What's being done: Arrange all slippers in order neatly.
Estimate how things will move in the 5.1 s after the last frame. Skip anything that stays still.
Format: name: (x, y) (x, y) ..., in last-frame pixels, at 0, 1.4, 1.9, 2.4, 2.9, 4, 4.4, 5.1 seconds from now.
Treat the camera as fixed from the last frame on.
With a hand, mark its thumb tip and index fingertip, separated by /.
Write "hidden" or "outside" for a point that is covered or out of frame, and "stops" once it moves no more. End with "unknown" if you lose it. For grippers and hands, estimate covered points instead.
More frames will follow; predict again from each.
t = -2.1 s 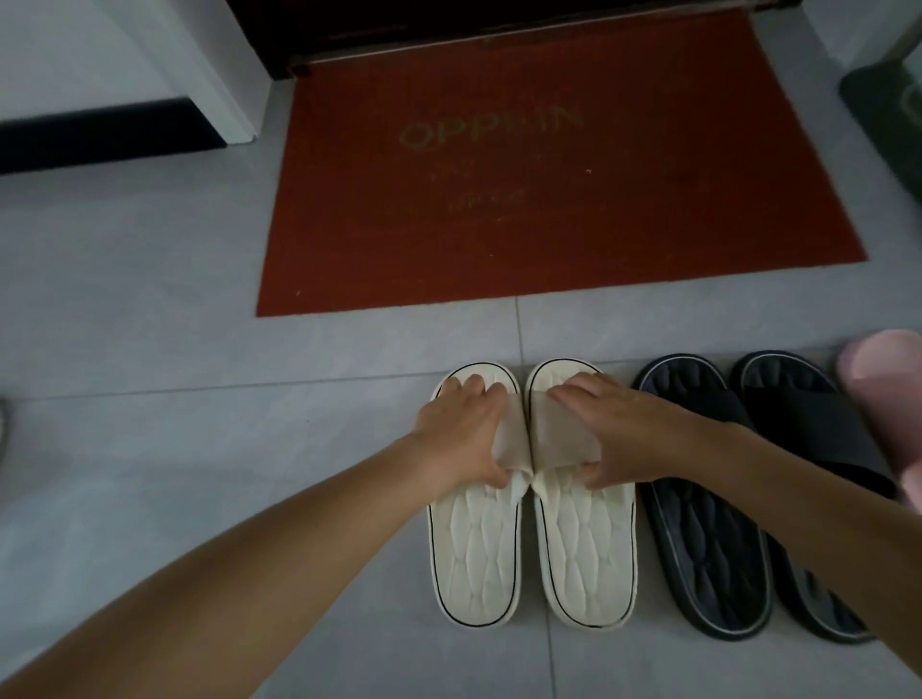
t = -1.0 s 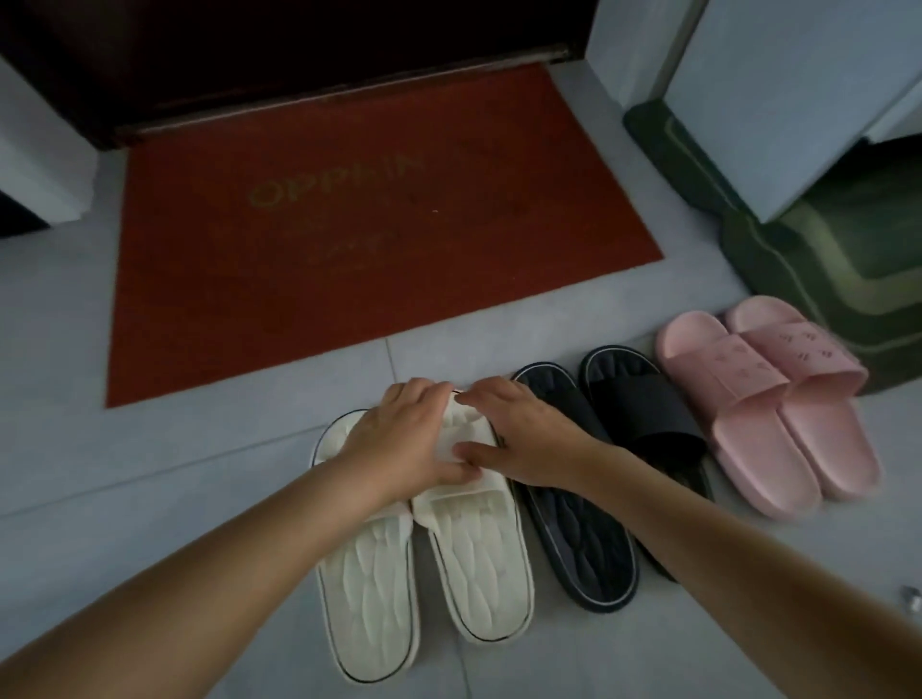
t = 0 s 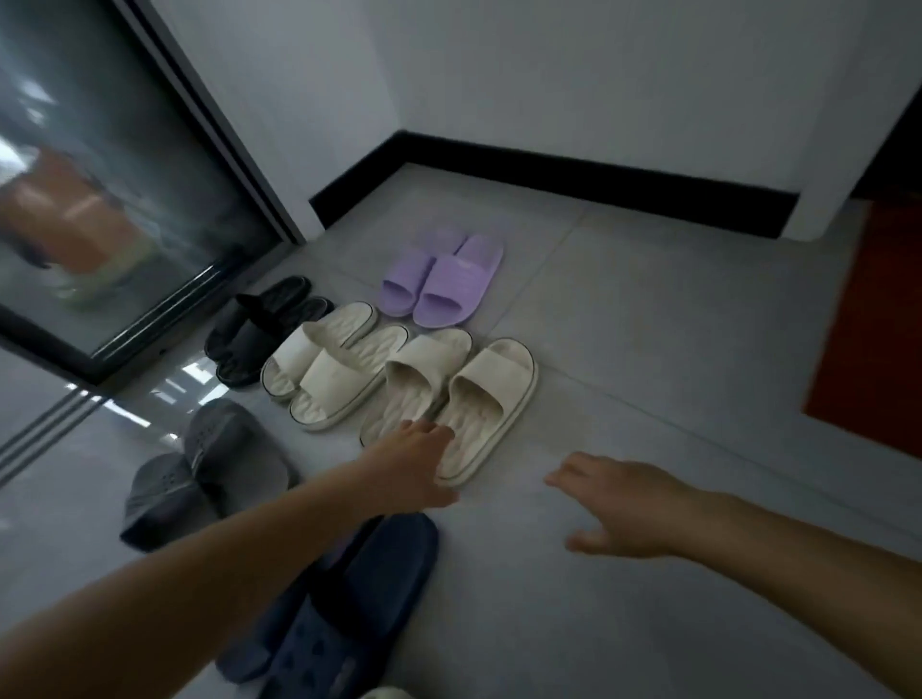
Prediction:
worn off-white slipper: (418, 386) (677, 562) (817, 620) (846, 641) (834, 607) stops
worn off-white slipper: (487, 408) (820, 634) outside outside hidden hidden hidden hidden
navy blue slipper: (357, 613) (357, 613) (357, 613) (357, 613) (357, 613) (398, 582) (472, 503) (460, 498)
navy blue slipper: (281, 613) (281, 613) (281, 613) (281, 613) (281, 613) (392, 477) (522, 453) (529, 505)
left hand: (456, 492)/(446, 442) (697, 557)/(720, 497) (862, 628)/(872, 561) (894, 644)/(883, 548) (450, 516)/(456, 454) (371, 508)/(389, 497) (459, 484)/(449, 439) (473, 472)/(472, 435)
right hand: (561, 538)/(541, 468) (845, 614)/(865, 532) outside (919, 669)/outside (547, 574)/(526, 499) (393, 529)/(400, 531) (499, 476)/(517, 495) (520, 499)/(539, 430)

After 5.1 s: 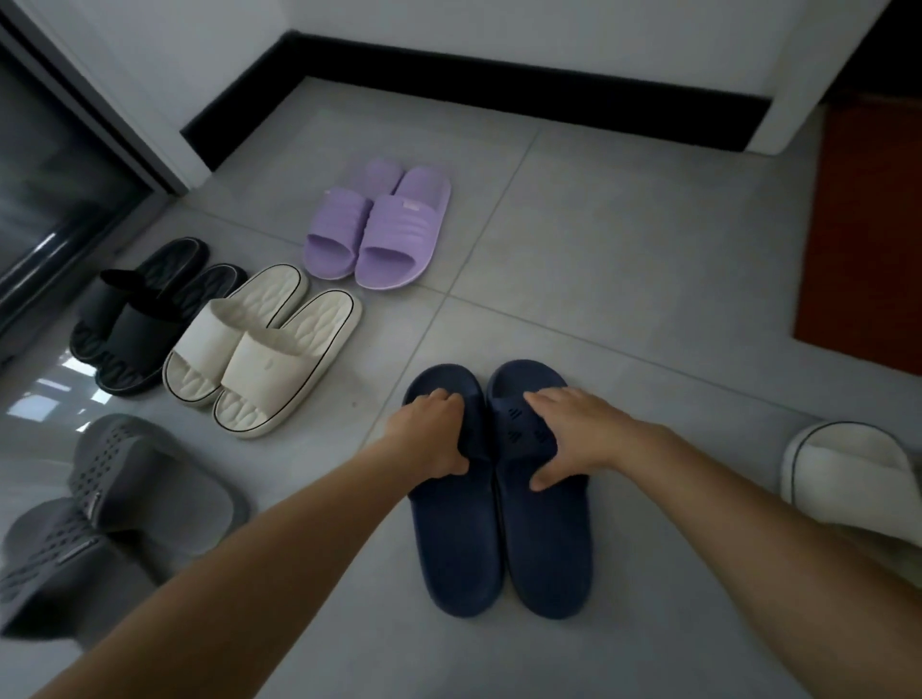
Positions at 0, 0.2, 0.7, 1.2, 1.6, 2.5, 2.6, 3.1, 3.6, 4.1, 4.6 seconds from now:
navy blue slipper: (454, 490) (494, 482) (620, 467) (614, 484) (597, 451) stops
navy blue slipper: (542, 490) (595, 503) (780, 524) (802, 526) (613, 368) stops
purple slipper: (349, 221) (349, 221) (349, 221) (349, 221) (349, 221) (349, 221) (349, 221) (341, 214) (303, 155) (389, 282) (395, 260)
purple slipper: (403, 228) (403, 228) (403, 228) (403, 228) (403, 228) (403, 228) (403, 228) (402, 233) (482, 200) (512, 289) (523, 367)
left hand: (464, 458)/(453, 414) (509, 452)/(506, 403) (632, 438)/(650, 395) (623, 459)/(642, 405) (630, 458)/(633, 375) (336, 354)/(332, 296) (335, 318)/(334, 266) (343, 236)/(355, 184) (354, 187)/(330, 172) (435, 293)/(413, 284) (391, 245)/(374, 183)
right hand: (526, 482)/(529, 396) (589, 481)/(585, 418) (726, 496)/(732, 425) (729, 500)/(730, 431) (627, 451)/(627, 371) (358, 376)/(373, 327) (355, 338)/(372, 294) (382, 249)/(390, 194) (426, 201)/(452, 194) (487, 285)/(505, 278) (486, 352)/(496, 360)

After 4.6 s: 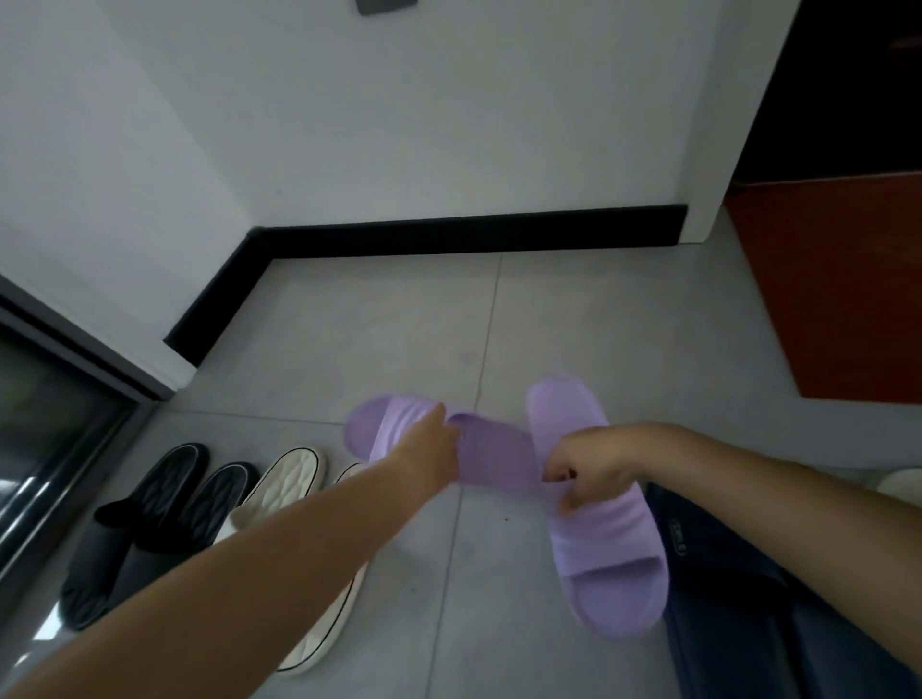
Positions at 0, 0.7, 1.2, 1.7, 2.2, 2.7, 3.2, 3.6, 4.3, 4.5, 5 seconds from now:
purple slipper: (454, 444) (438, 535) (438, 535) (444, 530) (540, 578) (604, 556) (599, 556) (241, 530) stops
purple slipper: (595, 507) (500, 469) (396, 577) (389, 590) (450, 570) (511, 570) (512, 565) (493, 549) stops
cream quilted slipper: (271, 497) (271, 497) (271, 497) (271, 497) (271, 497) (271, 497) (271, 497) (271, 497) (271, 497) (253, 538) (320, 468)
cream quilted slipper: (329, 591) (329, 591) (329, 591) (329, 591) (329, 591) (329, 591) (329, 591) (329, 591) (329, 591) (319, 567) (300, 550)
left hand: (420, 412)/(396, 363) (414, 419)/(409, 447) (374, 478)/(354, 486) (425, 550)/(392, 494) (475, 553)/(475, 491) (540, 545)/(541, 486) (541, 538)/(541, 476) (495, 517)/(486, 446) (249, 591)/(230, 535) (262, 588)/(238, 538) (258, 484)/(238, 458)
right hand: (555, 503)/(565, 507) (481, 436)/(492, 454) (387, 541)/(383, 535) (462, 514)/(432, 448) (552, 559)/(549, 491) (584, 558)/(585, 488) (587, 554)/(586, 483) (514, 549)/(512, 461) (291, 526)/(257, 524) (296, 534)/(282, 538) (298, 488)/(315, 494)

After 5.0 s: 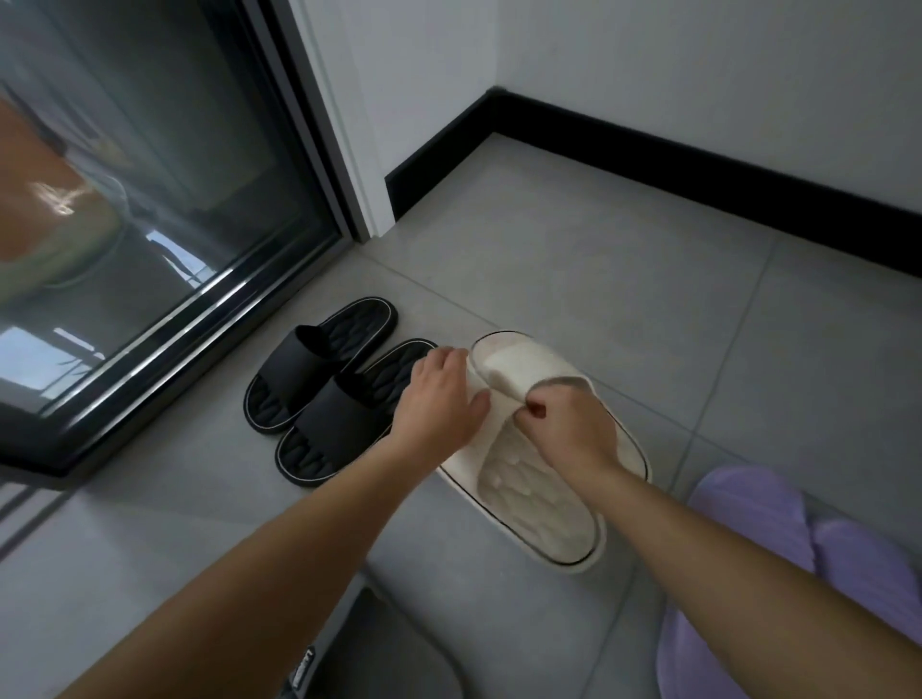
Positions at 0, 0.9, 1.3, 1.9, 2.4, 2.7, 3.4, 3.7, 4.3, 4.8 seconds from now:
cream quilted slipper: (562, 404) (545, 494) (592, 519) (617, 524) (633, 520) stops
cream quilted slipper: (511, 476) (464, 486) (519, 478) (547, 476) (547, 467) stops
black slipper with white trim: (320, 363) (320, 363) (320, 363) (320, 363) (320, 363) (320, 363) (342, 349) (383, 392) (398, 410) (464, 407)
black slipper with white trim: (353, 414) (353, 414) (353, 414) (353, 414) (353, 414) (353, 414) (366, 420) (323, 431) (332, 407) (412, 384)
left hand: (484, 387)/(463, 347) (472, 453)/(474, 405) (548, 462)/(553, 404) (578, 463)/(582, 411) (531, 435)/(521, 384) (375, 389)/(344, 351) (336, 416)/(302, 380) (355, 383)/(330, 364) (342, 380)/(352, 348) (439, 374)/(446, 325)
right hand: (521, 410)/(547, 428) (544, 463)/(549, 403) (599, 482)/(621, 432) (624, 489)/(649, 445) (532, 473)/(556, 408) (446, 436)/(461, 380) (344, 376)/(344, 364) (352, 383)/(362, 397) (421, 390)/(419, 341) (480, 394)/(503, 342)

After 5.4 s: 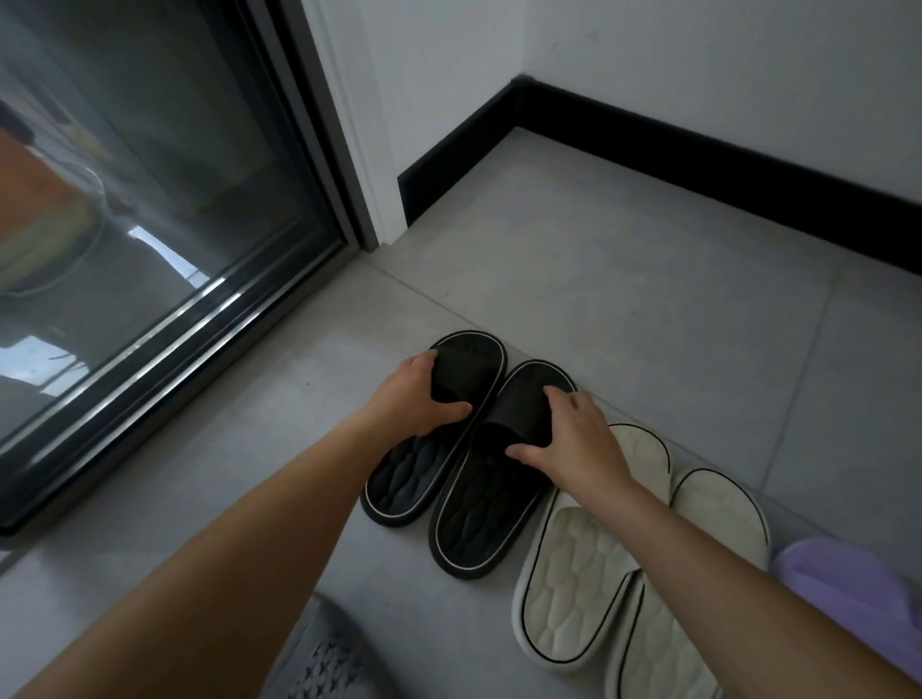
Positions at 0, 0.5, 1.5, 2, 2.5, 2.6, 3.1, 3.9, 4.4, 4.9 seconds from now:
black slipper with white trim: (501, 468) (501, 479) (430, 569) stops
gray perforated slipper: hidden hidden outside outside (463, 585) (486, 575) (421, 654) (421, 635) (429, 626) (668, 497)
gray perforated slipper: (329, 660) (329, 660) (329, 660) (329, 660) outside (399, 695) outside outside outside (573, 567)
left hand: (468, 407)/(433, 350) (463, 421)/(420, 366) outside outside outside/(246, 682) outside outside outside/(244, 636) (268, 660)/(259, 623) (643, 521)/(579, 416)
right hand: (505, 445)/(548, 381) (478, 454)/(513, 383) outside outside (450, 567)/(406, 516) (478, 558)/(434, 507) (407, 669)/(376, 596) outside outside (640, 546)/(680, 584)

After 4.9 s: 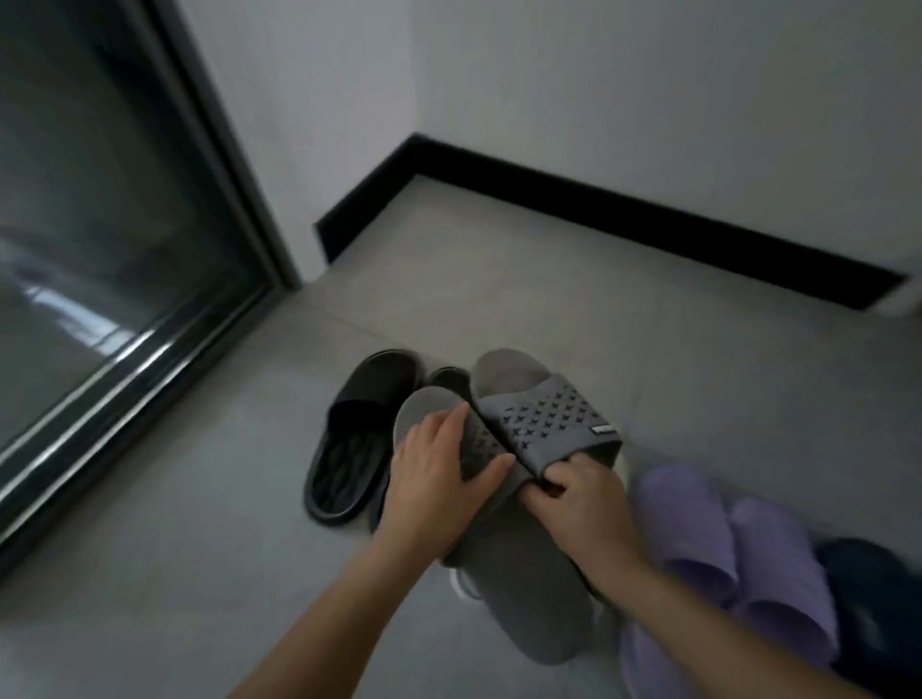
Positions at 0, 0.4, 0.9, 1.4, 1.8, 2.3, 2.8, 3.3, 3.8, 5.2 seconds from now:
gray perforated slipper: (555, 454) outside outside hidden outside outside outside hidden outside outside
gray perforated slipper: (490, 522) (912, 561) outside hidden outside outside outside hidden outside outside
left hand: (513, 455)/(469, 396) (905, 556)/(860, 396) outside unknown
right hand: (521, 480)/(550, 500) (921, 513)/outside outside unknown

